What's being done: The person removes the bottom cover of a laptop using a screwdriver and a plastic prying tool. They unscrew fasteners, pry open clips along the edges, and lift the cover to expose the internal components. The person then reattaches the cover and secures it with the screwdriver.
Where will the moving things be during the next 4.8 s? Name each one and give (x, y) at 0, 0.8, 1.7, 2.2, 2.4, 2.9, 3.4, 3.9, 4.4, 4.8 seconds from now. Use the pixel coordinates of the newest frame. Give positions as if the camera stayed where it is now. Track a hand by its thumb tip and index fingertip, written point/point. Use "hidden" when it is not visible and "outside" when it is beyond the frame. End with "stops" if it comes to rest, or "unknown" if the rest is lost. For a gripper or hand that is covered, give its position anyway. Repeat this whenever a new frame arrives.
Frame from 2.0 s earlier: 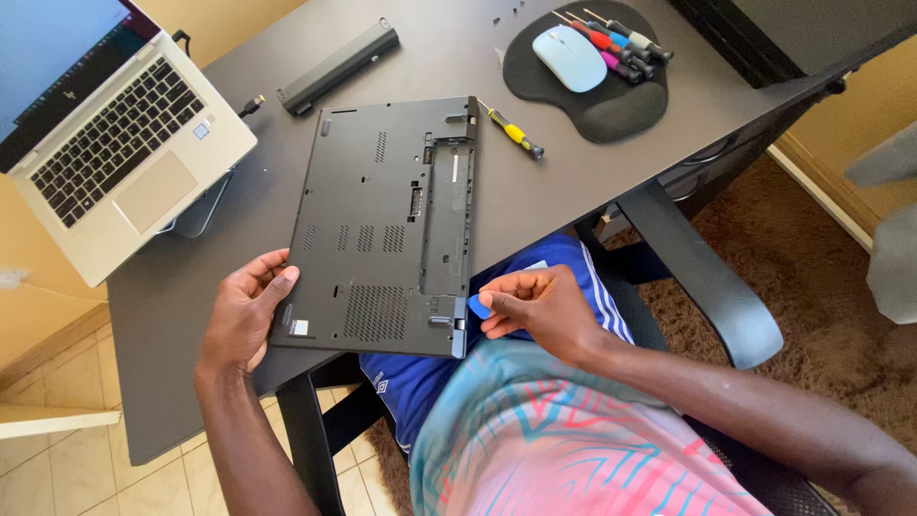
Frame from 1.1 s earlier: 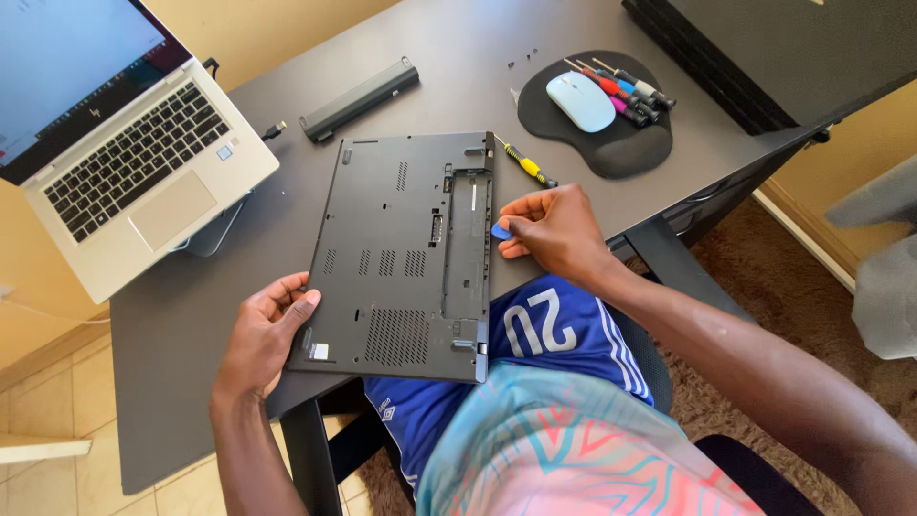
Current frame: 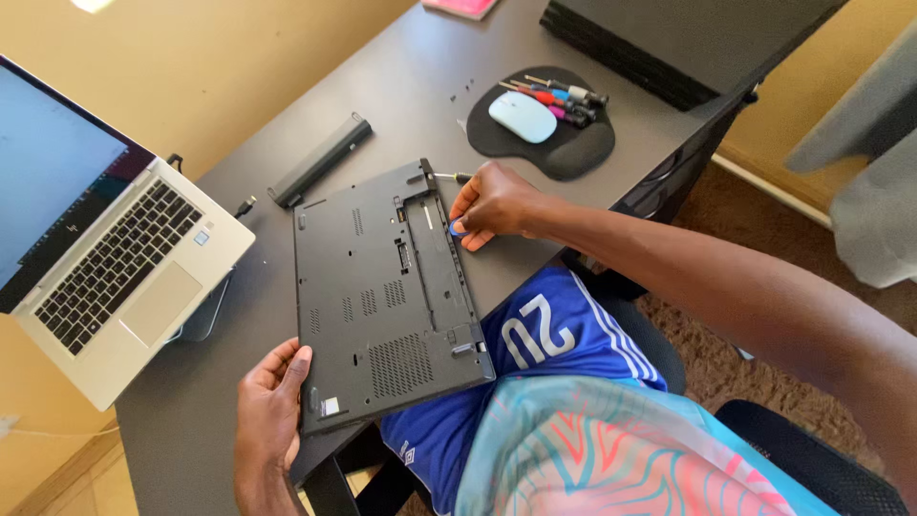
black upside-down laptop: (384, 294) (384, 298) (380, 296) (363, 299) (356, 296) (360, 295) (343, 307) (345, 304) stops
blue plastic prying pick: (456, 228) (464, 256) (460, 248) (453, 252) (449, 252) (465, 237) (465, 245) (450, 221) (487, 299) (485, 322)
yellow and black screwdriver: (461, 178) (482, 176) stops
left hand: (304, 353)/(307, 343) (305, 356)/(306, 344) (301, 354)/(304, 344) (289, 361)/(293, 349) (281, 361)/(289, 350) (288, 358)/(293, 347) (274, 372)/(279, 359) (283, 369)/(290, 353) stops
right hand: (458, 226)/(458, 221) (462, 245)/(462, 246) (459, 240)/(458, 241) (455, 249)/(450, 247) (450, 250)/(445, 246) (472, 237)/(459, 233) (473, 241)/(467, 244) (467, 217)/(466, 229) (502, 280)/(485, 287) (496, 302)/(487, 315)

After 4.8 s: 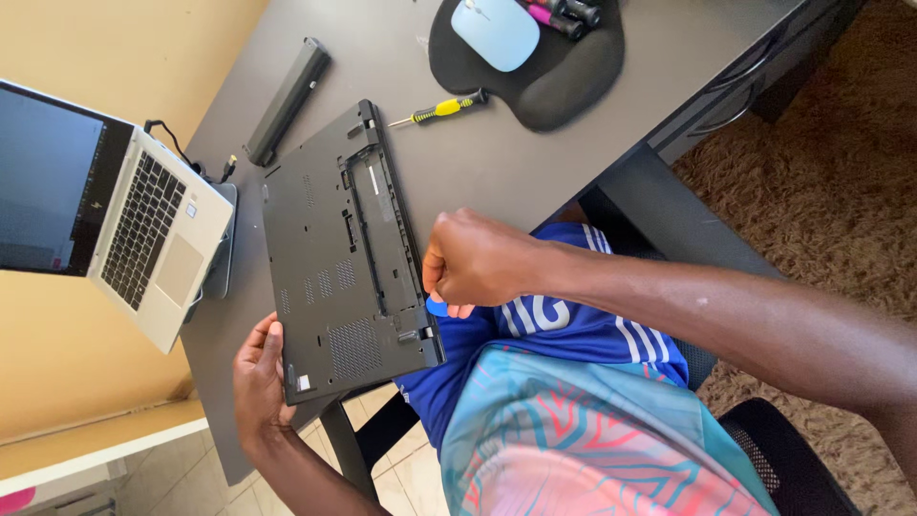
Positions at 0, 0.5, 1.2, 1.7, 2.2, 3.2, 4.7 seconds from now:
black upside-down laptop: (345, 254) (348, 253) (346, 245) (346, 249) (345, 249) (315, 265) (333, 314)
blue plastic prying pick: (437, 305) (430, 296) (411, 234) (405, 227) (399, 204) (404, 177) (407, 388)
left hand: (273, 325)/(285, 312) (275, 324)/(287, 310) (277, 320)/(284, 309) (272, 320)/(281, 306) (273, 320)/(282, 307) (405, 312)/(350, 276) (415, 411)/(425, 397)
right hand: (449, 284)/(442, 296) (439, 270)/(432, 278) (417, 220)/(412, 220) (411, 210)/(407, 215) (402, 190)/(402, 187) (415, 199)/(400, 174) (408, 386)/(412, 382)

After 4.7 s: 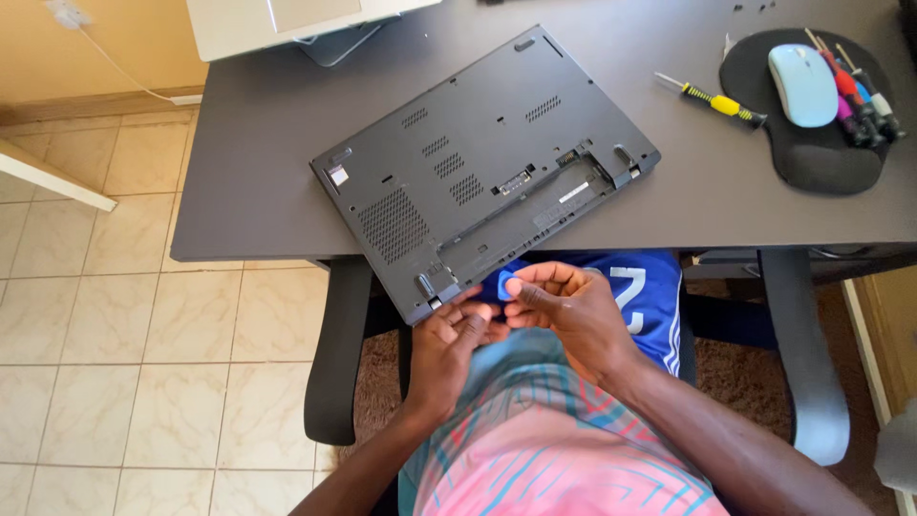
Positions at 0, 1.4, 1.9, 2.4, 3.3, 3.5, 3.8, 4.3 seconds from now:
black upside-down laptop: (480, 169) (471, 168) (463, 164) (468, 170) (456, 206) (455, 203) (460, 196) (462, 191)
blue plastic prying pick: (507, 285) (507, 264) (514, 249) (521, 258) (485, 312) (480, 311) (467, 312) (454, 313)
left hand: (482, 310)/(491, 305) (478, 268)/(497, 260) (471, 262)/(488, 262) (446, 276)/(456, 277) (444, 295)/(467, 285) (447, 293)/(466, 284) (466, 314)/(491, 307) (324, 272)/(371, 255)
right hand: (517, 284)/(511, 283) (519, 256)/(509, 256) (528, 243)/(523, 239) (537, 254)/(531, 252) (496, 307)/(491, 302) (489, 310)/(484, 303) (481, 313)/(472, 309) (464, 311)/(462, 304)

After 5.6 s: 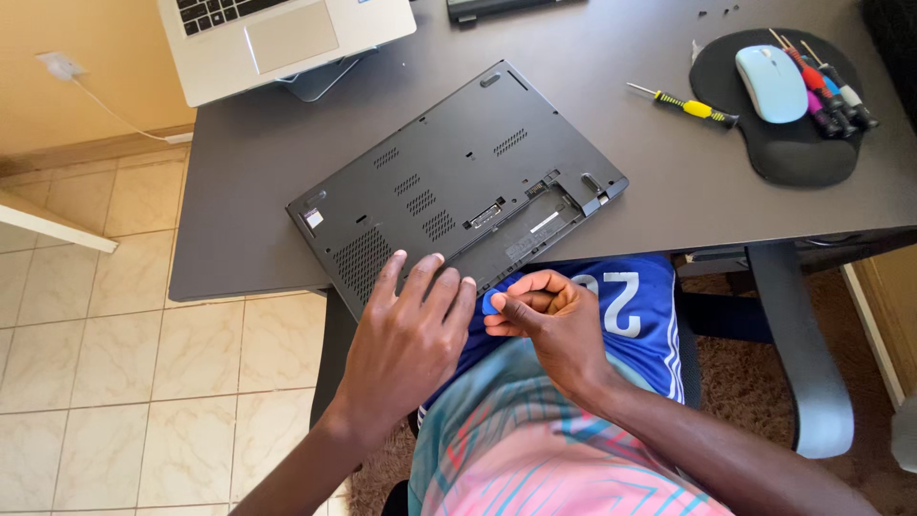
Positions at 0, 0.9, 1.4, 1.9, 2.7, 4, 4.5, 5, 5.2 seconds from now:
blue plastic prying pick: (491, 301) (489, 303) (473, 311) (499, 307) (515, 285) (533, 272) (540, 267) (550, 231) (609, 223)
left hand: (464, 313)/(463, 278) (440, 321)/(444, 281) (410, 344)/(429, 319) (395, 344)/(443, 320) (417, 346)/(456, 313) (411, 344)/(461, 308) (414, 345)/(468, 304) (424, 362)/(476, 312) (418, 370)/(472, 312)
right hand: (502, 296)/(511, 293) (493, 308)/(500, 300) (477, 317)/(478, 308) (500, 311)/(498, 303) (524, 282)/(521, 277) (546, 266)/(541, 263) (551, 262)/(548, 257) (570, 234)/(561, 222) (616, 234)/(609, 225)

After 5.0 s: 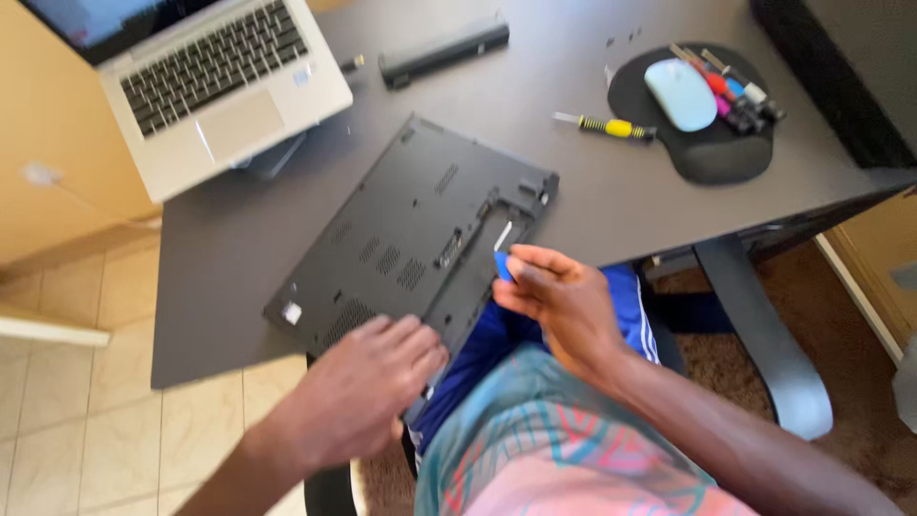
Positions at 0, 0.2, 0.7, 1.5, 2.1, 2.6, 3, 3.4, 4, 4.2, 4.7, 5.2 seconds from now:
black upside-down laptop: (418, 262) (413, 262) (400, 293) (398, 293) (415, 290) (401, 291) (412, 310) (409, 305) stops
blue plastic prying pick: (504, 265) (558, 248) (558, 278) (549, 284) (550, 285) (544, 279) (569, 278) (581, 277) (570, 308) (560, 313) stops
left hand: (393, 419)/(436, 362) (389, 428)/(432, 362) (346, 460)/(379, 400) (325, 459)/(377, 404) (420, 381)/(419, 319) (419, 150)/(380, 193) (475, 210)/(431, 164) (473, 223)/(427, 161) stops
right hand: (522, 266)/(514, 254) (566, 258)/(560, 250) (561, 278)/(554, 280) (556, 284)/(546, 283) (553, 283)/(542, 284) (545, 275)/(534, 281) (577, 279)/(565, 285) (596, 280)/(586, 288) (575, 308)/(569, 303) (566, 312)/(558, 312) (563, 311)/(553, 313) (557, 308)/(552, 314)

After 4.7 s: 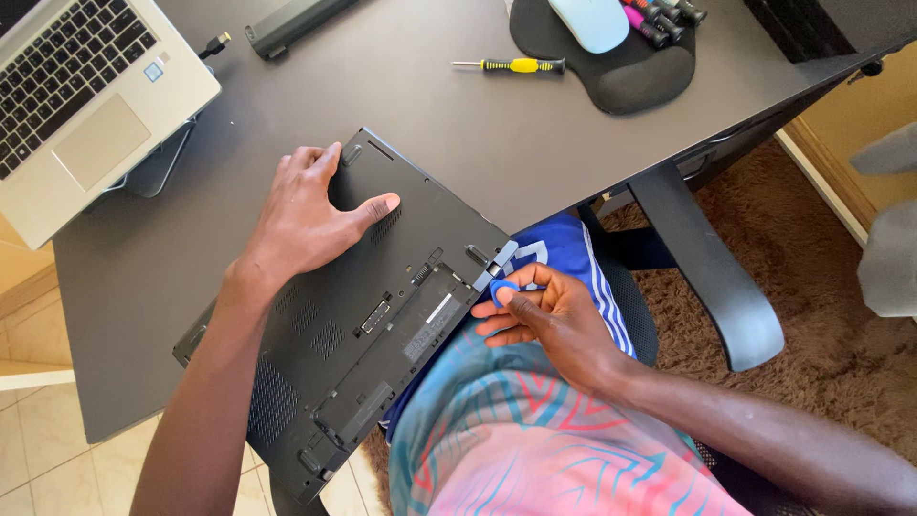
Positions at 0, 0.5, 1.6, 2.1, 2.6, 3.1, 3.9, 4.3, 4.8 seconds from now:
blue plastic prying pick: (503, 292) (498, 291) (466, 335) (460, 344) (466, 337) (470, 335) (455, 343) (456, 339) (455, 335)
left hand: (391, 205)/(331, 144) (389, 206)/(328, 144) (383, 204)/(322, 145) (387, 204)/(323, 141) (386, 204)/(326, 143) (389, 204)/(326, 143) (406, 382)/(324, 274) (345, 455)/(217, 389) (216, 436)/(225, 385)
right hand: (505, 290)/(498, 292) (499, 288)/(498, 293) (468, 333)/(465, 341) (461, 338)/(460, 347) (466, 334)/(465, 337) (469, 330)/(465, 333) (457, 339)/(456, 347) (458, 337)/(457, 338) (458, 331)/(456, 333)

